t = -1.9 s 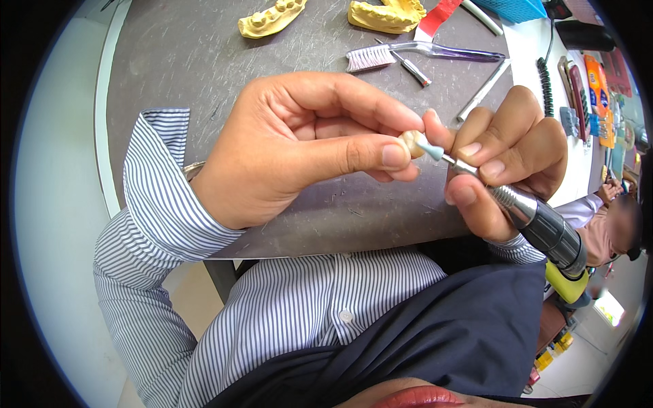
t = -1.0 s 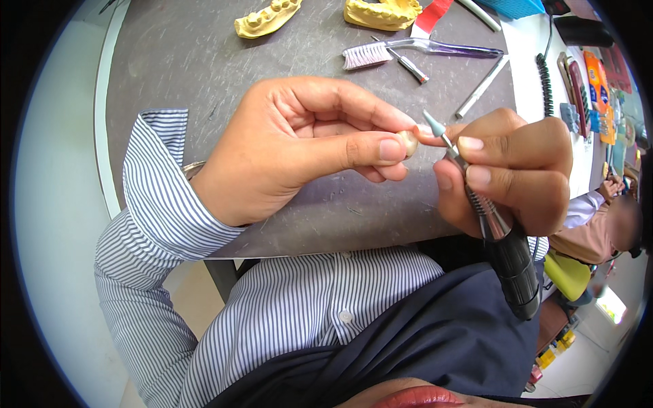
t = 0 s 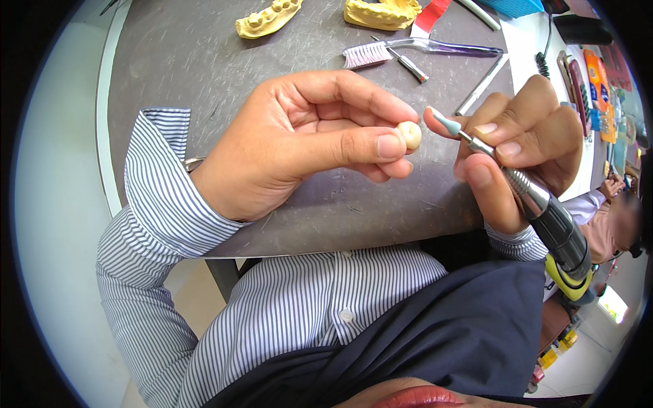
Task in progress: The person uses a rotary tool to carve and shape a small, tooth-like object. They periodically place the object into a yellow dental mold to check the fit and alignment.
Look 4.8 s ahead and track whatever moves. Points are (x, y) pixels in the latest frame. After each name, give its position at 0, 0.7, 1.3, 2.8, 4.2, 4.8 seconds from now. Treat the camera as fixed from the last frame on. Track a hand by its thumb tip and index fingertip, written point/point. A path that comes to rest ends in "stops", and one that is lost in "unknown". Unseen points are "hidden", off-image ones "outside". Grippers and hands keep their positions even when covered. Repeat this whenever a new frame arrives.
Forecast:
small ivory tooth crown: (410, 135) (393, 133) hidden (398, 127) (407, 132) (407, 118)
black and silver rotary tool: (537, 201) (513, 205) (514, 204) (512, 227) (543, 205) (526, 211)
left hand: (391, 143)/(404, 117) (374, 140)/(386, 111) unknown
right hand: (468, 165)/(505, 157) (439, 172)/(483, 159) (437, 171)/(482, 156) (447, 179)/(497, 173) (484, 153)/(524, 148) (453, 173)/(503, 163)

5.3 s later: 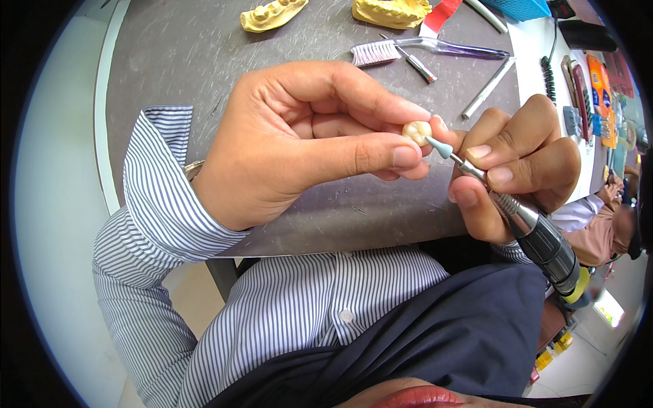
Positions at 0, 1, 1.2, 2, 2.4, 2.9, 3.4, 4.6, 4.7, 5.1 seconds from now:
small ivory tooth crown: (417, 133) (362, 152) (363, 155) (365, 156) (363, 143) (364, 154) (361, 144) (355, 135) (356, 140) (354, 144)
black and silver rotary tool: (527, 224) (487, 250) (490, 251) (496, 246) (476, 268) (497, 254) (494, 265) (498, 222) (496, 225) (488, 233)
left hand: (392, 151)/(413, 116) (337, 176)/(352, 135) (336, 174)/(354, 137) (336, 176)/(360, 139) (333, 161)/(365, 121) (340, 172)/(365, 136) (335, 151)/(372, 120) (341, 156)/(352, 116) (342, 162)/(350, 123) (339, 166)/(344, 130)
right hand: (457, 183)/(506, 177) (405, 210)/(460, 201) (407, 211)/(460, 200) (418, 213)/(480, 196) (406, 209)/(454, 211) (435, 196)/(492, 196) (433, 207)/(483, 221) (429, 182)/(471, 163) (424, 185)/(469, 168) (413, 191)/(456, 178)

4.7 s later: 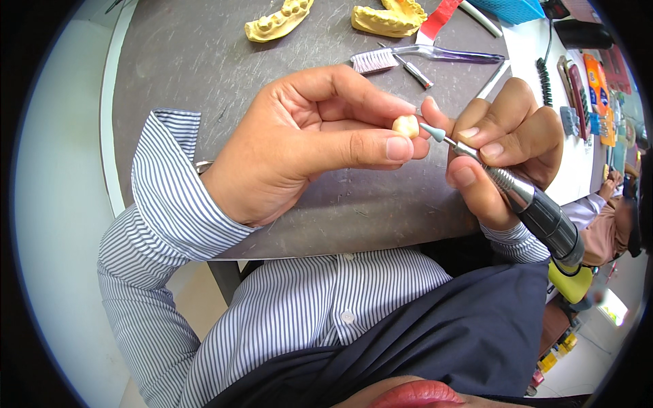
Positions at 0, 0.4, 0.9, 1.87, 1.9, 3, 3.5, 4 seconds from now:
small ivory tooth crown: (406, 126) (406, 130) (414, 132) stops
black and silver rotary tool: (523, 199) (518, 205) (521, 215) (515, 221) (515, 221) (526, 212) (521, 213) (518, 212)
left hand: (394, 145)/(400, 112) (391, 149)/(397, 117) (398, 146)/(402, 118) (399, 148)/(407, 122) (398, 149)/(406, 123) (398, 152)/(418, 100) (398, 156)/(418, 111) (393, 154)/(415, 110)
right hand: (461, 168)/(499, 152) (452, 174)/(490, 160) (452, 174)/(500, 168) (449, 177)/(498, 166) (448, 178)/(497, 167) (466, 174)/(514, 165) (452, 180)/(499, 168) (447, 179)/(494, 168)

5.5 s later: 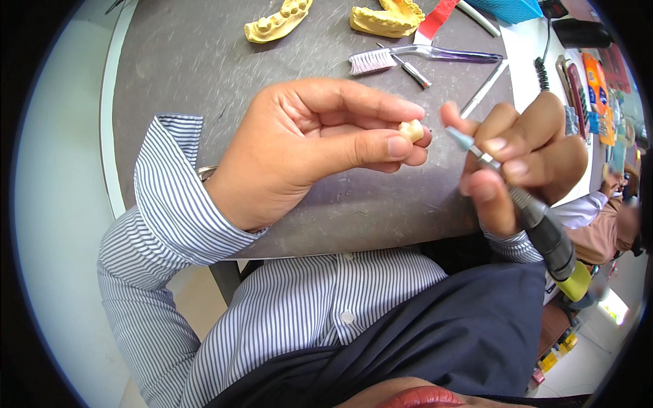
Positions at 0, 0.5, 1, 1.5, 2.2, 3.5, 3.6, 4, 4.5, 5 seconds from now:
small ivory tooth crown: (411, 131) (416, 128) (420, 125) (424, 122) (426, 125) (419, 134) (419, 135) (419, 136) (422, 137) (425, 134)
black and silver rotary tool: (530, 211) (463, 237) (457, 237) (552, 212) (554, 207) (528, 187) (528, 188) (527, 191) (530, 188) (535, 187)
left hand: (396, 145)/(413, 114) (349, 143)/(361, 117) (341, 124)/(352, 96) (411, 132)/(429, 105) (412, 137)/(428, 106) (403, 150)/(422, 115) (404, 153)/(422, 117) (403, 156)/(421, 120) (405, 153)/(424, 120) (411, 150)/(429, 115)
right hand: (472, 180)/(517, 170) (413, 183)/(419, 174) (403, 177)/(414, 170) (495, 135)/(543, 143) (507, 158)/(545, 155) (461, 173)/(502, 152) (459, 173)/(499, 152) (455, 176)/(497, 152) (460, 175)/(500, 150) (465, 173)/(507, 146)

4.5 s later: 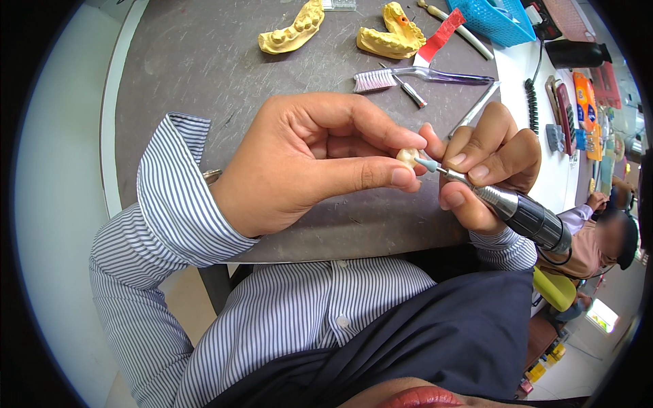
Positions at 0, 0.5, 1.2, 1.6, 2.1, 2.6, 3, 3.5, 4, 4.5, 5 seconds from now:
small ivory tooth crown: (408, 157) (411, 155) (409, 156) (408, 156) (406, 156) (407, 156) (396, 156) (397, 158) (394, 159) (409, 155) (413, 153)
black and silver rotary tool: (507, 204) (512, 204) (510, 200) (508, 206) (507, 201) (520, 193) (481, 232) (489, 227) (483, 231) (507, 221) (524, 215)
left hand: (391, 172)/(411, 141) (397, 169)/(415, 137) (395, 170)/(412, 138) (393, 171)/(411, 139) (393, 169)/(410, 138) (387, 172)/(406, 141) (387, 171)/(399, 144) (384, 176)/(394, 144) (386, 175)/(398, 145) (393, 172)/(413, 140) (397, 155)/(420, 127)
right hand: (441, 192)/(480, 170) (446, 190)/(487, 167) (445, 188)/(484, 166) (442, 191)/(481, 171) (440, 187)/(478, 166) (463, 176)/(496, 153) (421, 184)/(463, 180) (440, 171)/(477, 167) (434, 177)/(470, 174) (459, 162)/(499, 160) (474, 171)/(509, 165)

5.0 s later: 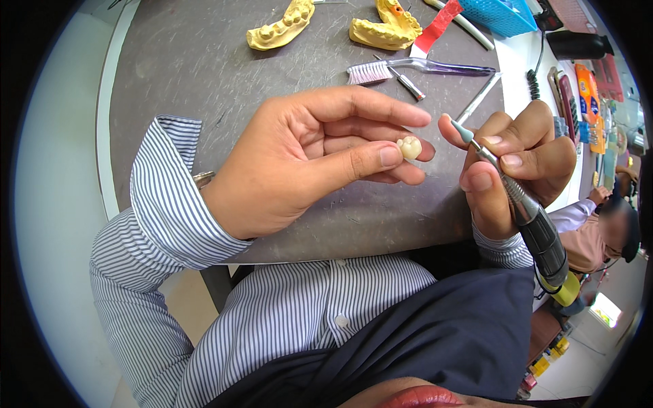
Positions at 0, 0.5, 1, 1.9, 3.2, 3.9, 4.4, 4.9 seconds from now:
black and silver rotary tool: (525, 211) (524, 207) (527, 204) (510, 209) (505, 213) (502, 213) (503, 216) (506, 222)
left hand: (393, 150)/(417, 121) (388, 146)/(411, 121) (391, 149)/(411, 123) (385, 164)/(396, 123) (390, 173)/(391, 134) (387, 173)/(392, 137) (385, 176)/(395, 139) (390, 180)/(398, 137)
right hand: (474, 165)/(510, 158) (473, 168)/(506, 160) (474, 171)/(510, 158) (445, 185)/(485, 171) (436, 188)/(482, 173) (438, 187)/(479, 171) (434, 189)/(479, 176) (440, 201)/(486, 184)

